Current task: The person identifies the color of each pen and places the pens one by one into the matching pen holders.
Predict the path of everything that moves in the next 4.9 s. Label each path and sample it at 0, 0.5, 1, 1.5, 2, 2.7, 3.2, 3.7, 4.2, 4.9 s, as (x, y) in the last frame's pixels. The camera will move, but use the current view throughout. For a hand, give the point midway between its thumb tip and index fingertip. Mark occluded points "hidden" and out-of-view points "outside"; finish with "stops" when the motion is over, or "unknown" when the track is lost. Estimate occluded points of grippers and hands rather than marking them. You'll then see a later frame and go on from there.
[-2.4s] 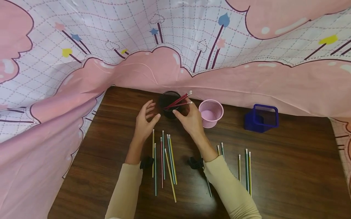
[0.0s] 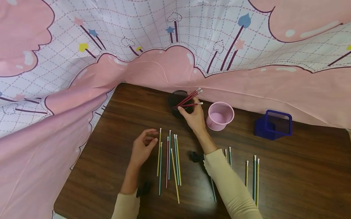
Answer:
red pencil: (167, 162) (167, 162) (167, 162) (167, 162) (167, 161) (167, 157) (168, 153) (168, 144) (169, 135) (166, 118)
left hand: (160, 134) (166, 137) (171, 141) (173, 139) (173, 139) (171, 135) (170, 130) (167, 123) (165, 115) (160, 101)

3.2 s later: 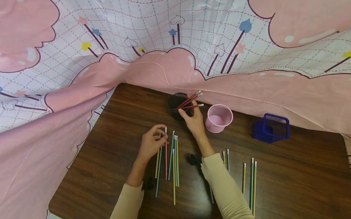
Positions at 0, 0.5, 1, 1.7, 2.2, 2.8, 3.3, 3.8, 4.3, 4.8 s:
red pencil: (166, 153) (166, 145) (168, 135) (165, 119) (164, 110) (164, 104) (162, 96) stops
left hand: (169, 130) (166, 124) (165, 116) (160, 101) (156, 94) (155, 88) (151, 82) (148, 80) (152, 82) (156, 84)

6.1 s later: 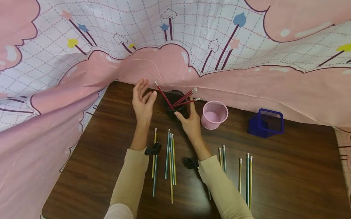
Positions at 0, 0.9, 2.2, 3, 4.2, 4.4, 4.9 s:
green pencil: (155, 170) (155, 170) (155, 170) (155, 170) (161, 171) (164, 169) (167, 162)
left hand: (153, 86) (151, 102) (153, 127) (160, 142) (166, 148) (168, 147) (169, 140)
right hand: (185, 103) (189, 118) (219, 109) (218, 113) stops

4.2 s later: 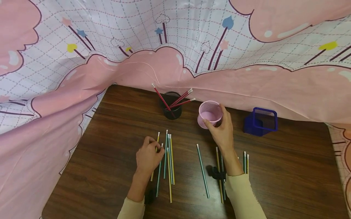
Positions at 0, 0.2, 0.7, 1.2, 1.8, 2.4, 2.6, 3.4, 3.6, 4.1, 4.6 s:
green pencil: (160, 170) (162, 169) (164, 162) (170, 152) (173, 136) (177, 126) (180, 122) (190, 113) (191, 110) (191, 99) (203, 97)
left hand: (164, 148) (166, 147) (166, 140) (167, 136) (173, 121) (177, 111) (179, 108) (190, 99) (191, 96) (190, 85) (202, 86)

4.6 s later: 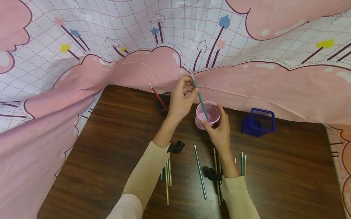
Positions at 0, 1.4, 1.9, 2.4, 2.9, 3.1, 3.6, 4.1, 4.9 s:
green pencil: (200, 97) (200, 111) stops
left hand: (199, 86) (179, 98) (168, 107) (165, 114) (165, 122) (164, 125) (163, 130) (165, 139) (167, 146)

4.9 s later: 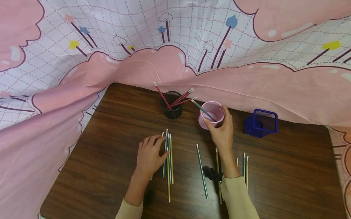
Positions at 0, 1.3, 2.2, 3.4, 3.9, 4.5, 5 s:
green pencil: (165, 153) (164, 150) (178, 135) (193, 113) (202, 102) (214, 91) (217, 97)
left hand: (170, 144) (164, 152) (178, 138) (195, 114) (202, 106) (214, 96) (217, 100)

